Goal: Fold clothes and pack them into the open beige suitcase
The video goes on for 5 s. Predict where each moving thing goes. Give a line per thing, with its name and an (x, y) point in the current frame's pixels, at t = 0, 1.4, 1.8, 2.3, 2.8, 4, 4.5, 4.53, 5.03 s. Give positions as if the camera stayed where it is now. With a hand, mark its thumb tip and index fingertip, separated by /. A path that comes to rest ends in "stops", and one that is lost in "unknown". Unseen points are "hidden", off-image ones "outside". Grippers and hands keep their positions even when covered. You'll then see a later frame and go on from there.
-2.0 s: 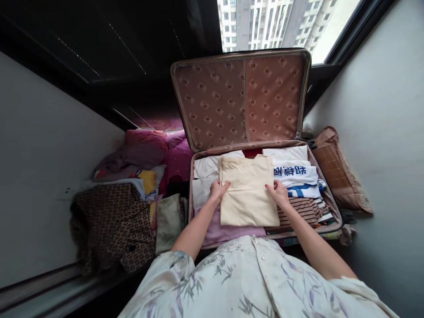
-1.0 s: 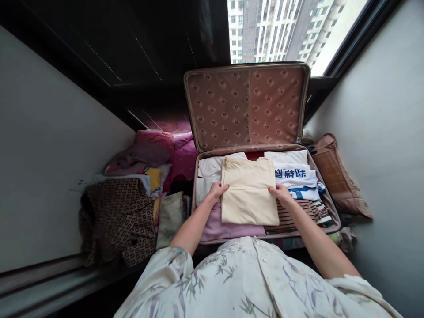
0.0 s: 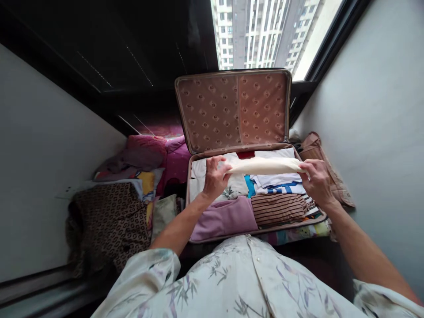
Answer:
pale yellow folded shirt: (264, 165) (271, 205) (283, 208) (276, 182) (268, 157) (271, 160) stops
left hand: (230, 172)/(231, 172) (255, 203)/(254, 200) (265, 221)/(267, 218) (251, 181)/(250, 177) (248, 150)/(246, 150) (244, 211)/(242, 199) unknown
right hand: (299, 172)/(296, 169) (291, 201)/(292, 198) (286, 203)/(288, 185) (295, 176)/(290, 172) (284, 152)/(283, 151) (272, 186)/(270, 176) (250, 205)/(248, 190) (245, 207)/(244, 192) (188, 234)/(181, 226)

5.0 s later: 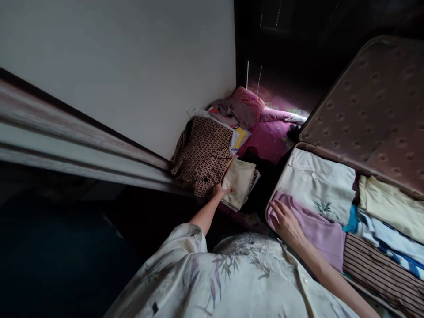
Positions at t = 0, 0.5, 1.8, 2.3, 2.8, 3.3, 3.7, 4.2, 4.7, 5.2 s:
ivory-green folded garment: (238, 182) (242, 182) (240, 183) (234, 195) (282, 203) (387, 264) (375, 241) (350, 227) (351, 233) (351, 233)
left hand: (232, 191)/(226, 188) (233, 189)/(236, 189) (236, 189)/(237, 187) (228, 190)/(233, 181) (270, 203)/(275, 190) (355, 241)/(358, 240) (348, 222)/(350, 218) (334, 235)/(339, 219) (267, 198)/(267, 191) (245, 190)/(245, 179)
right hand: (273, 215)/(268, 202) (250, 198)/(247, 195) (247, 182)/(252, 178) (253, 172)/(236, 181) (313, 204)/(312, 194) outside (406, 275)/(412, 266) (358, 242)/(364, 230) (351, 230)/(360, 219) (266, 199)/(263, 188)

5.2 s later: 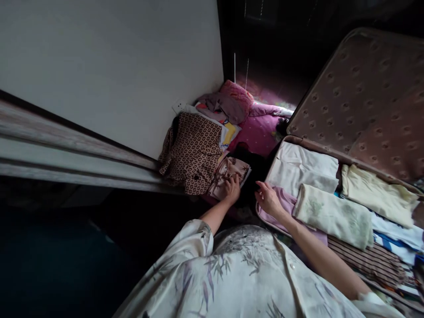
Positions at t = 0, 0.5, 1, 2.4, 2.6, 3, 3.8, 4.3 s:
pink floral folded garment: (229, 178) (230, 176) (219, 183) (347, 190) (334, 186) (335, 187) (341, 189) (341, 189)
white folded garment: hidden hidden (239, 179) (239, 179) (239, 179) (239, 179) (232, 171) (264, 187)
left hand: (237, 185)/(237, 175) (232, 186)/(233, 175) (209, 191)/(212, 190) (329, 184)/(330, 168) (326, 192)/(331, 179) (317, 189)/(317, 175) (221, 186)/(226, 182) (250, 210)/(263, 210)

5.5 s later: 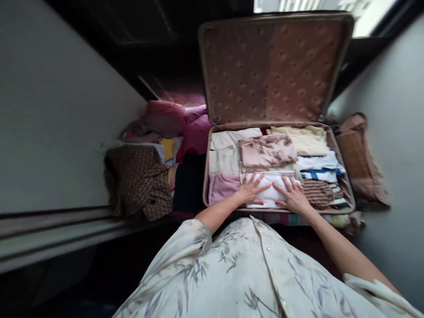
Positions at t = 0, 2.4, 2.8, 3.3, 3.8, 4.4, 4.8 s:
dark green folded garment: (189, 184) (202, 170) (253, 171) (281, 171) (278, 155) (291, 146) (312, 164)
left hand: (263, 205)/(271, 186) (184, 181)/(181, 171) (242, 177)/(240, 168) (284, 180)/(277, 168) (278, 161)/(269, 151) (286, 150)/(278, 142) (318, 194)/(310, 190)
right hand: (278, 200)/(273, 186) (208, 164)/(207, 159) (267, 168)/(265, 162) (297, 166)/(295, 162) (292, 151)/(292, 145) (303, 143)/(303, 138) (321, 152)/(318, 147)

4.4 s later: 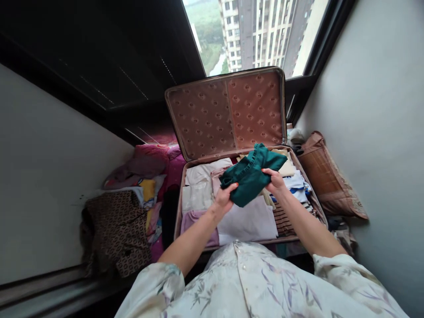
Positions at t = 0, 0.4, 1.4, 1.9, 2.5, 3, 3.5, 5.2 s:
dark green folded garment: (252, 175) (282, 187) (283, 183) (276, 184) stops
black folded garment: (170, 212) (170, 212) (170, 212) (170, 212) (168, 220) (169, 218) (168, 220) (200, 202)
left hand: (239, 183)/(237, 173) (280, 223)/(278, 217) (208, 227)/(207, 225) (162, 250)/(164, 251) (170, 236)/(174, 236) (174, 233)/(173, 230) (168, 235)/(169, 234) (193, 238)/(190, 234)
right hand: (261, 171)/(261, 166) (285, 175)/(282, 169) (271, 178)/(270, 168) (270, 176)/(276, 165) (220, 213)/(225, 199) (182, 233)/(182, 223) (178, 239)/(176, 230) (212, 183)/(215, 173)

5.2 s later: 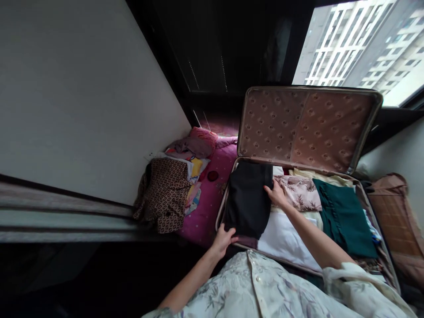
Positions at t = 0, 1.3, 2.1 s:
left hand: (236, 228)/(231, 222) (192, 208)/(186, 198) (174, 197)/(161, 185)
right hand: (265, 185)/(268, 177) (250, 191)/(252, 180) (245, 214)/(249, 204)

